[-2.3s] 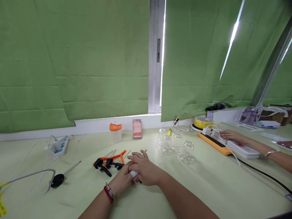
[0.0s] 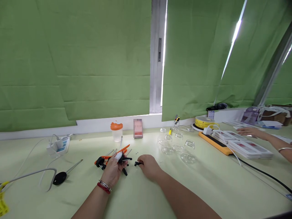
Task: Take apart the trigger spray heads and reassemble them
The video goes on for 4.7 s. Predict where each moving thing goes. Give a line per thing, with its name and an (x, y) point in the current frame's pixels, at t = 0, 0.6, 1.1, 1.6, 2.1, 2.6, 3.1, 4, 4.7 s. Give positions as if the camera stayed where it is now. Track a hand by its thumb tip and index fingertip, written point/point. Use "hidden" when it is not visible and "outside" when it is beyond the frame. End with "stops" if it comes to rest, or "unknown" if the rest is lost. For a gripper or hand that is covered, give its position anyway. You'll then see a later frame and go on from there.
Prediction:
black spray head with metal tube and orange trigger: (122, 158) (124, 159) (124, 158) (124, 159) (124, 159) (124, 159) (124, 157) (130, 156) (131, 157)
black plastic sprayer handle: (139, 163) (137, 162) (137, 163) (136, 164) (136, 163) (135, 163) (135, 163) (138, 170) (138, 171)
left hand: (123, 153)/(124, 154) (126, 154)/(127, 155) (130, 165)/(128, 156) (131, 165)/(128, 157) (131, 164)/(129, 156) (132, 164)/(129, 155) (129, 160)/(125, 149) (137, 175)/(130, 147) (138, 176)/(135, 148)
right hand: (142, 165)/(138, 164) (140, 164)/(135, 163) (140, 165)/(135, 165) (140, 166)/(135, 165) (140, 165)/(136, 165) (140, 165)/(134, 164) (137, 167)/(130, 163) (135, 168)/(132, 165) (134, 167)/(132, 161)

